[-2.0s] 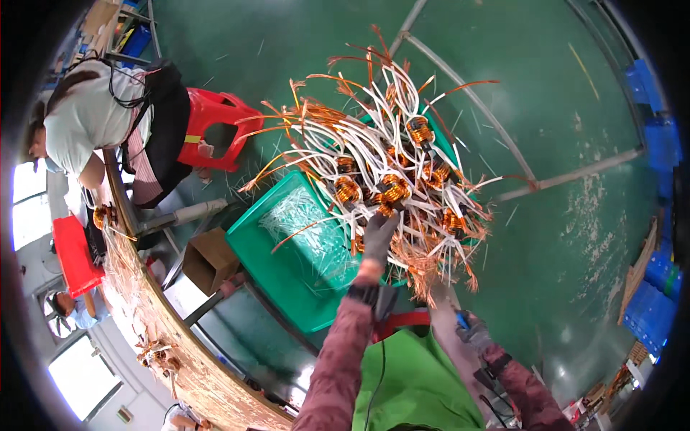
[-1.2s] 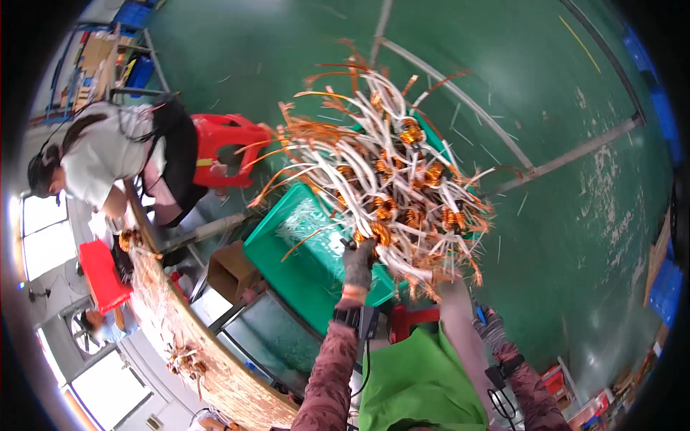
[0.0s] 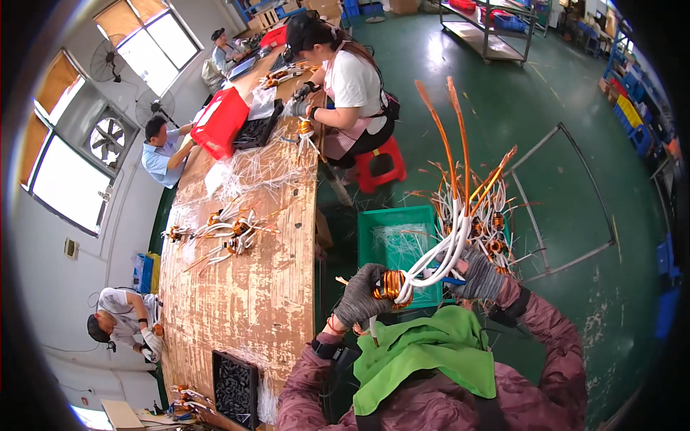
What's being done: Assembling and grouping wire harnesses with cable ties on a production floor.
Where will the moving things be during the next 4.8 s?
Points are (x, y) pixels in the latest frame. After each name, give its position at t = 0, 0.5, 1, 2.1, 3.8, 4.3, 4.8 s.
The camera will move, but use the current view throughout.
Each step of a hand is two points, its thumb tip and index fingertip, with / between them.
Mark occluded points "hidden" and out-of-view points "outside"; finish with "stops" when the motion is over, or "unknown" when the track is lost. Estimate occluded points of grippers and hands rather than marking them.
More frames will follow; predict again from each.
blue-handled cutters: (448, 280) (454, 277) (448, 256) (419, 241) (391, 265) (391, 256) (403, 257)
copper coil with white leads: (392, 286) (395, 284) (338, 227) (381, 242) (342, 262) (338, 264) (349, 260)
left hand: (392, 303)/(386, 274) (400, 303)/(391, 274) (327, 234)/(335, 217) (358, 252)/(376, 245) (333, 277)/(345, 263) (324, 278)/(340, 263) (337, 271)/(351, 260)
right hand: (450, 286)/(441, 261) (455, 276)/(447, 260) (458, 263)/(453, 242) (431, 230)/(409, 219) (407, 268)/(382, 242) (404, 265)/(392, 244) (407, 265)/(392, 243)

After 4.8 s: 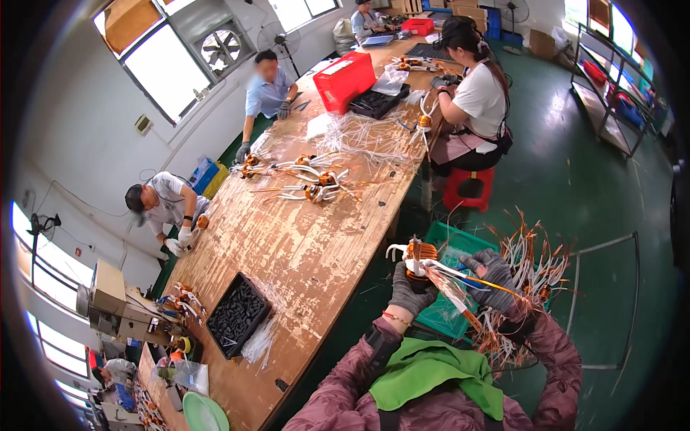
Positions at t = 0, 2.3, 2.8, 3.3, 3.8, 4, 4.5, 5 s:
blue-handled cutters: (468, 276) hidden (474, 319) (509, 390) outside outside outside outside
copper coil with white leads: (420, 255) (301, 211) stops
left hand: (403, 260)/(420, 257) (200, 313)/(237, 320) (407, 278)/(409, 280) (481, 309)/(478, 314) (501, 302)/(498, 304) (502, 287)/(497, 284) (503, 288)/(492, 284) (502, 290)/(496, 287)
right hand: (467, 284)/(466, 259) (449, 314)/(451, 316) (467, 318)/(468, 321) (503, 390)/(507, 393) outside outside outside outside

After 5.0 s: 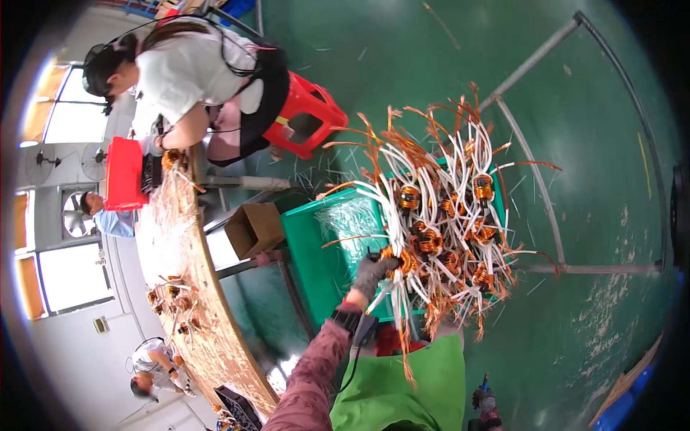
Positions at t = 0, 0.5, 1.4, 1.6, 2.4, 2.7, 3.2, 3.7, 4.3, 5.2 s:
blue-handled cutters: (484, 385) (363, 360) (265, 401) (271, 395) (206, 383) (198, 391) (206, 394) (217, 371) (233, 379) (251, 348)
copper coil with white leads: (400, 261) (197, 427) outside outside (158, 400) (169, 401) (177, 402) (181, 392) (182, 384) (197, 373)
left hand: (395, 260)/(389, 256) (278, 381)/(257, 356) (260, 415)/(236, 392) (261, 413)/(238, 391) (175, 373)/(179, 355) (189, 373)/(195, 356) (198, 371)/(204, 358) (196, 364)/(203, 351) (192, 360)/(201, 344) (204, 353)/(211, 335)
right hand: (477, 388)/(480, 387) (371, 375)/(369, 351) (273, 402)/(245, 391) (278, 398)/(258, 388) (220, 388)/(192, 378) (213, 395)/(183, 384) (218, 396)/(190, 386) (231, 382)/(217, 369) (244, 383)/(219, 371) (266, 365)/(243, 335)

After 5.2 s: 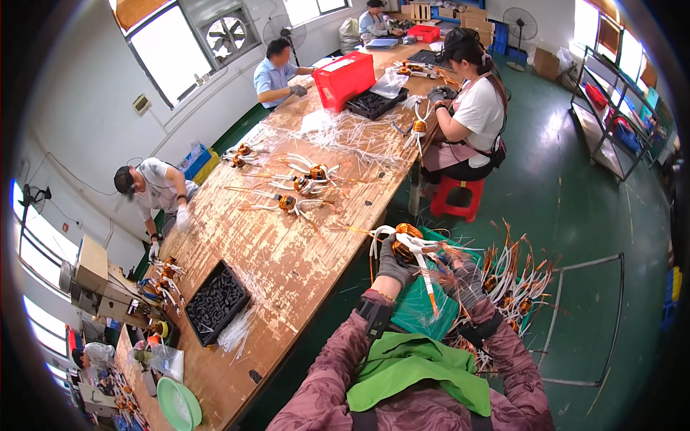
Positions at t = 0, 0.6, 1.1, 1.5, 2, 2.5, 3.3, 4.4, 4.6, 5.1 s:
blue-handled cutters: (441, 262) (439, 292) (438, 311) (436, 325) (449, 369) hidden hidden (434, 272) (455, 251) (451, 271)
copper coil with white leads: (406, 238) (409, 234) (292, 173) (297, 196) stops
copper coil with white leads: hidden hidden hidden hidden (460, 309) (460, 309) (449, 320) (389, 260) (399, 262) (397, 252)
left hand: (391, 235)/(403, 233) (405, 232)/(406, 230) (289, 173)/(284, 176) (329, 205)/(327, 204) (408, 285)/(405, 271) (448, 324)/(442, 320) (445, 318)/(444, 318) (393, 270)/(380, 251) (398, 274)/(390, 252) (405, 262)/(384, 246)
right hand: (436, 279)/(445, 252) (465, 290)/(465, 285) (457, 326)/(459, 327) (449, 333)/(450, 335) (444, 371)/(449, 368) (435, 407)/(439, 408) (441, 405)/(442, 408) (435, 278)/(435, 252) (460, 261)/(461, 237) (445, 282)/(448, 262)

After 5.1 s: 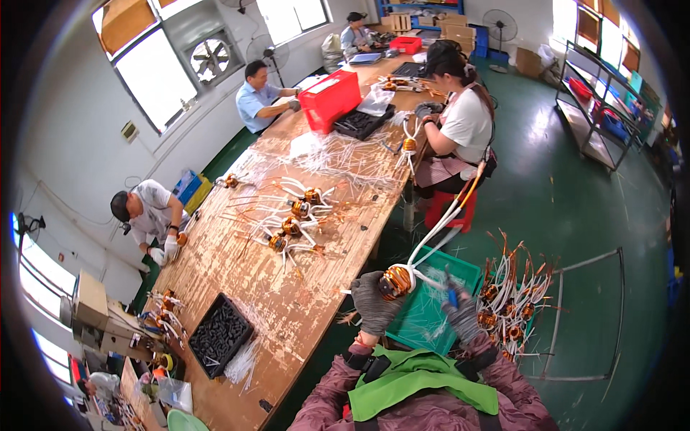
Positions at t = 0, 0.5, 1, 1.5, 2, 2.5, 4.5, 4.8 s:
blue-handled cutters: (451, 292) (433, 293) (430, 296) (447, 288) (438, 283) (427, 287) (434, 304) (451, 311)
copper coil with white leads: (396, 281) (388, 290) (392, 295) (378, 281) (355, 254) (389, 281) (392, 282) (338, 258)
left hand: (405, 290)/(383, 277) (392, 298)/(378, 285) (393, 302)/(382, 289) (390, 291)/(366, 280) (336, 260)/(348, 258) (374, 278)/(383, 277) (378, 280)/(391, 280) (331, 263)/(336, 256)
right hand: (445, 304)/(446, 284) (431, 308)/(427, 290) (429, 311)/(427, 296) (444, 299)/(441, 289) (440, 295)/(435, 276) (438, 292)/(423, 272) (429, 306)/(422, 300) (456, 318)/(452, 307)

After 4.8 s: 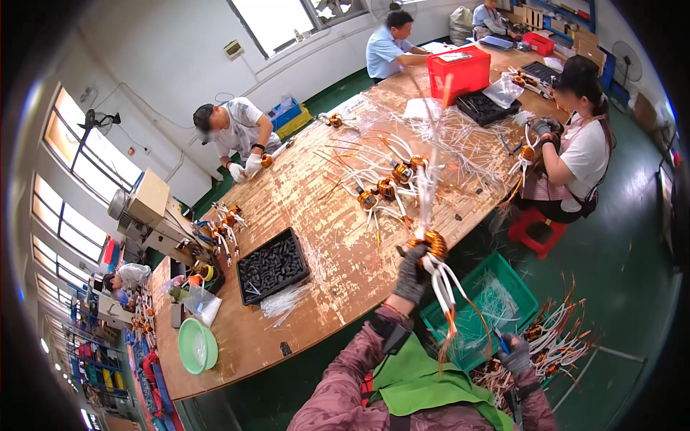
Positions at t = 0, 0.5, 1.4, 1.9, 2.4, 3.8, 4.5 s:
blue-handled cutters: (502, 342) (488, 346) (453, 419) outside outside (508, 323) (510, 339)
copper coil with white leads: (430, 245) (369, 183) (363, 178) stops
copper coil with white leads: hidden hidden (530, 353) (532, 357) (528, 349) (452, 310) (469, 326)
left hand: (422, 247)/(429, 241) (388, 197)/(381, 196) (474, 343)/(471, 345) (515, 369)/(512, 361) (515, 360)/(513, 350) (442, 323)/(449, 290) (452, 339)/(467, 309)
right hand: (502, 349)/(505, 338) (481, 355)/(488, 345) (446, 416)/(446, 417) outside outside (507, 334)/(511, 312) (506, 345)/(510, 321)

